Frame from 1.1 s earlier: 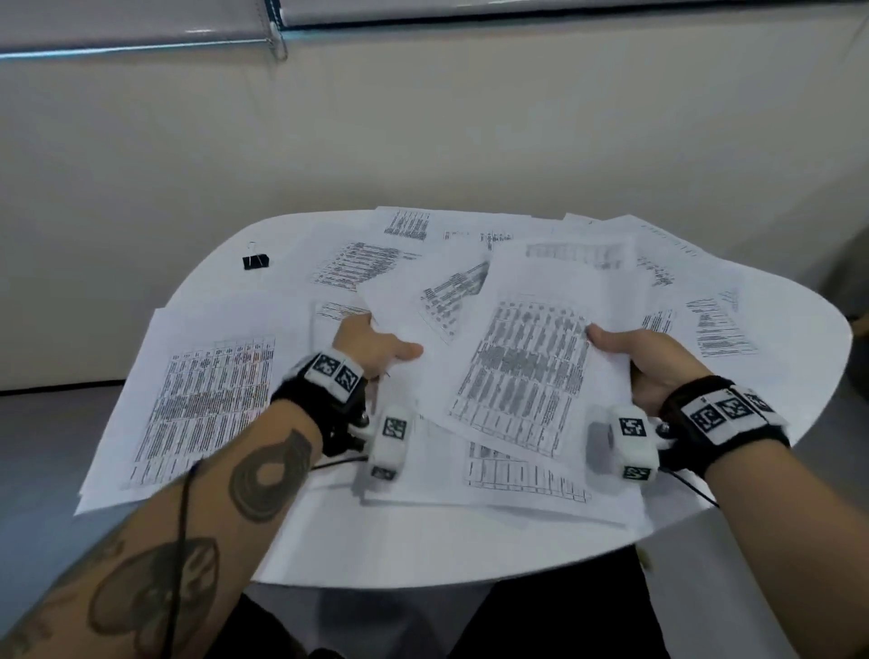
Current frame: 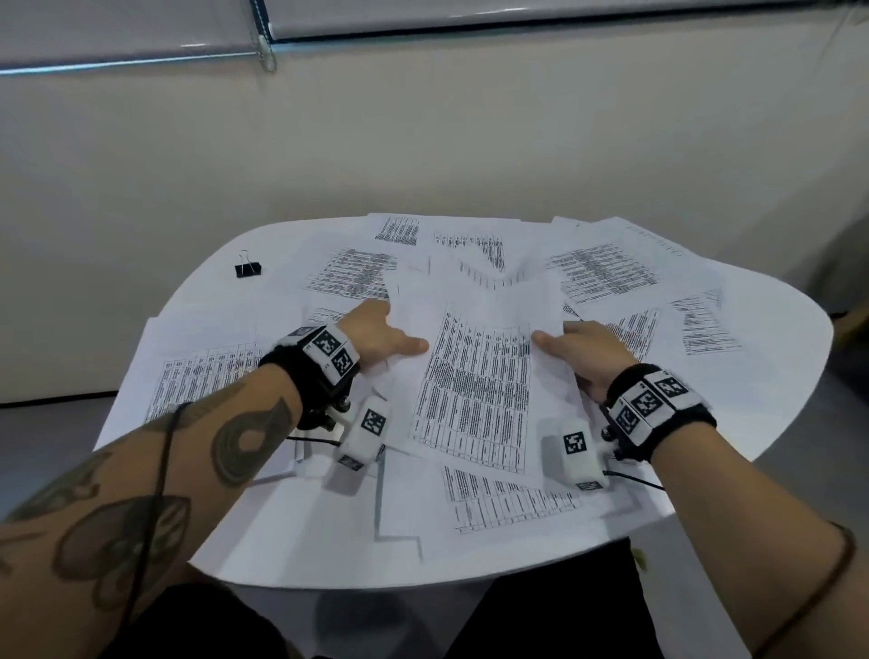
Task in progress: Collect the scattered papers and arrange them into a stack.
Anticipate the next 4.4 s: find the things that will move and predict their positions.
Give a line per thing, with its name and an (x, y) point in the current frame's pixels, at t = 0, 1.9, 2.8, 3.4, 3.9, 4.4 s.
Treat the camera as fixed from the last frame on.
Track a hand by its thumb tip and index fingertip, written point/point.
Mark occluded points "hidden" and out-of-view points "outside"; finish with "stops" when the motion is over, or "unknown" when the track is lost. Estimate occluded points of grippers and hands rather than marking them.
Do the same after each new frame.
bunch of printed paper sheets: (475, 380) hidden hidden (495, 233) (487, 230) (500, 218)

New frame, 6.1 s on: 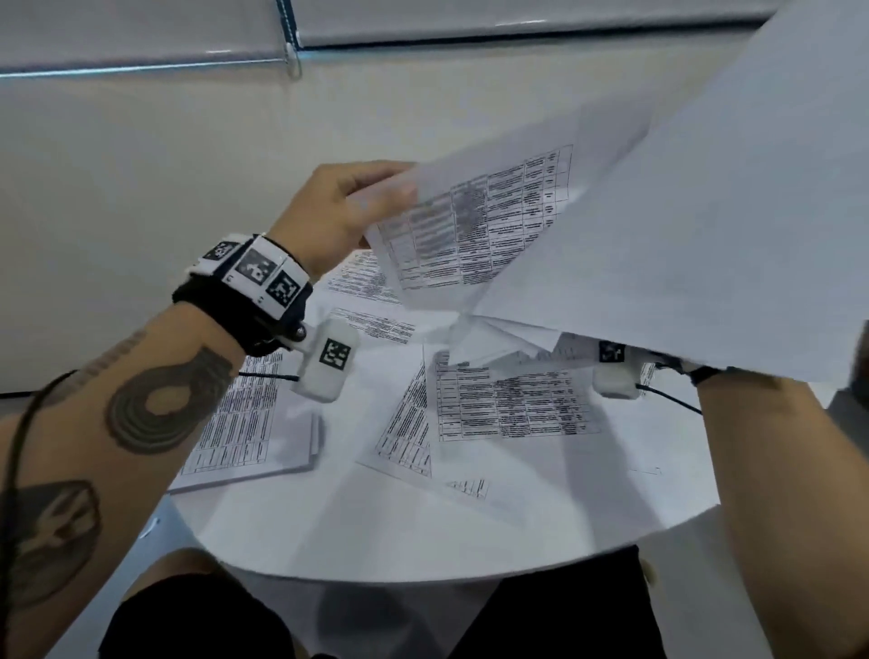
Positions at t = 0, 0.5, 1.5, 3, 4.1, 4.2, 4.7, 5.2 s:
bunch of printed paper sheets: (543, 231) (551, 236) (539, 242) (538, 250) (498, 274) (501, 259) (486, 290) (415, 257)
left hand: (413, 199)/(425, 186) (464, 206)/(441, 210) (432, 276)/(445, 258) (404, 192)/(377, 224) (473, 271)/(451, 254) (472, 246)/(454, 243) (459, 276)/(434, 282) (365, 260)/(357, 263)

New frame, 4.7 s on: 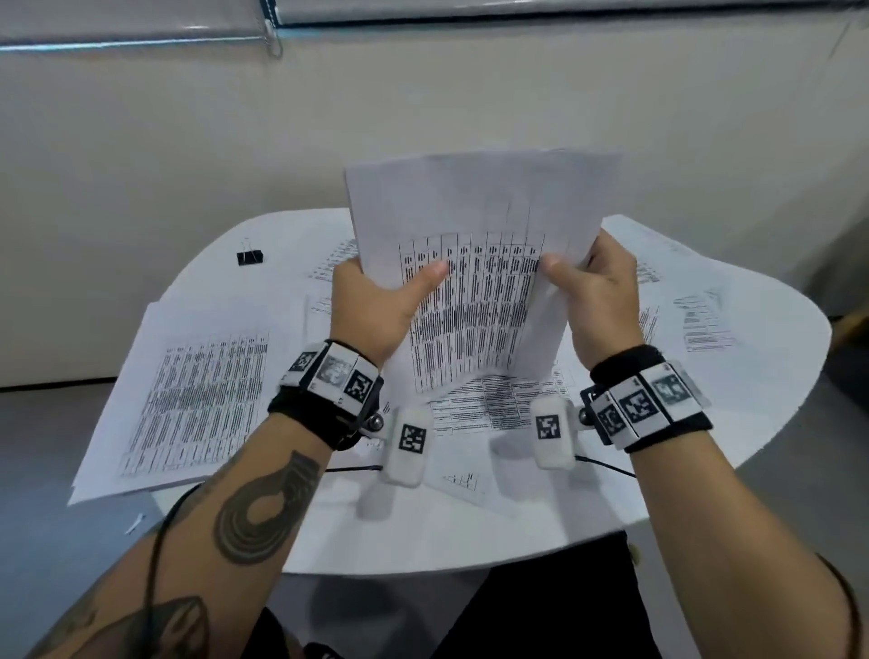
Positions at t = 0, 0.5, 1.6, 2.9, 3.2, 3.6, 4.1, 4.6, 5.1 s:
bunch of printed paper sheets: (475, 279) (403, 245) (195, 393) stops
bunch of printed paper sheets: hidden hidden (484, 354) (473, 375) (475, 374) (464, 347) (468, 350) (461, 339) (461, 336)
left hand: (447, 264)/(422, 271) (351, 248)/(342, 251) (449, 384)/(376, 322) (434, 416)/(397, 350) (447, 407)/(406, 327) (438, 333)/(413, 331) (435, 329)/(409, 331) (420, 310)/(399, 331) (430, 316)/(403, 321)
right hand: (544, 264)/(544, 237) (506, 302)/(509, 279) (547, 372)/(552, 341) (494, 363)/(513, 314) (485, 365)/(496, 315) (507, 286)/(508, 273) (555, 310)/(578, 293) (571, 316)/(538, 307) (516, 319)/(525, 317)

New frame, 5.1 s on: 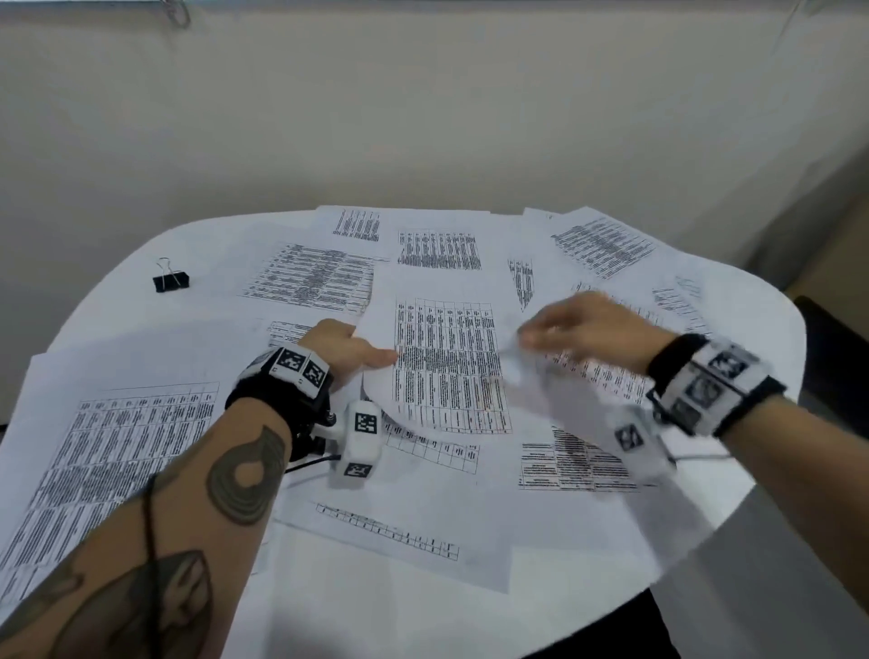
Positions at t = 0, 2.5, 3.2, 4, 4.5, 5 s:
bunch of printed paper sheets: (445, 367) hidden (478, 377) (477, 363) (506, 376) (501, 354)

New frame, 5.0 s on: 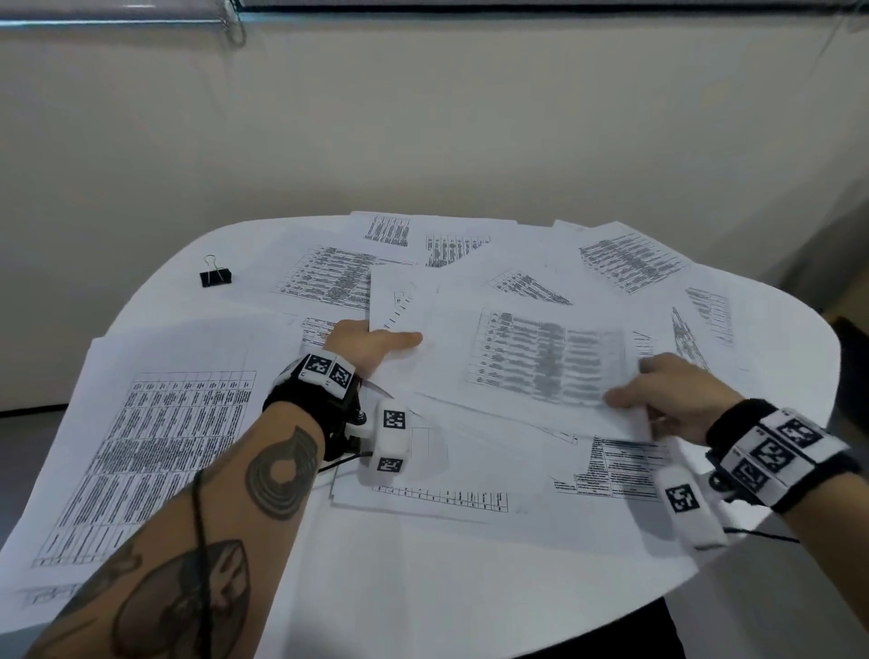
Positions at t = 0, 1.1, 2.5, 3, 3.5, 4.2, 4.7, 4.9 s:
bunch of printed paper sheets: (523, 359) (499, 372) (519, 361) (536, 375) (514, 397) (496, 418) (470, 436) (477, 437)
left hand: (417, 337)/(394, 340) (413, 351)/(400, 341) (402, 375)/(404, 337) (436, 336)/(406, 326) (384, 306)/(372, 315) (368, 355)/(361, 353) (369, 387)/(387, 373) (378, 390)/(391, 369)
right hand: (608, 404)/(610, 399) (502, 378)/(515, 322) (563, 294)/(570, 289) (542, 306)/(554, 298) (561, 317)/(581, 298) (542, 383)/(574, 352) (496, 390)/(519, 365) (497, 385)/(517, 366)

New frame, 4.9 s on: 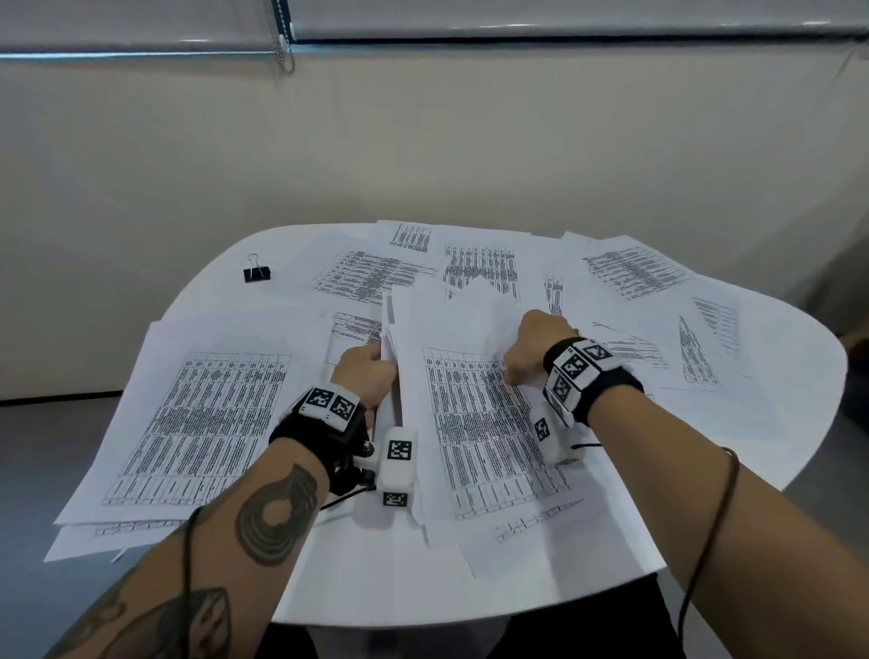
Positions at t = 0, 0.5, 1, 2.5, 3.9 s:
bunch of printed paper sheets: (486, 424) (483, 432) (508, 392) (493, 287) (210, 420)
left hand: (398, 376)/(410, 359) (395, 374)/(408, 362) (392, 366)/(395, 369) (456, 276)/(441, 262) (160, 431)/(140, 434)
right hand: (507, 377)/(526, 360) (497, 392)/(519, 368) (569, 354)/(603, 345) (558, 258)/(573, 229) (534, 371)/(556, 334)

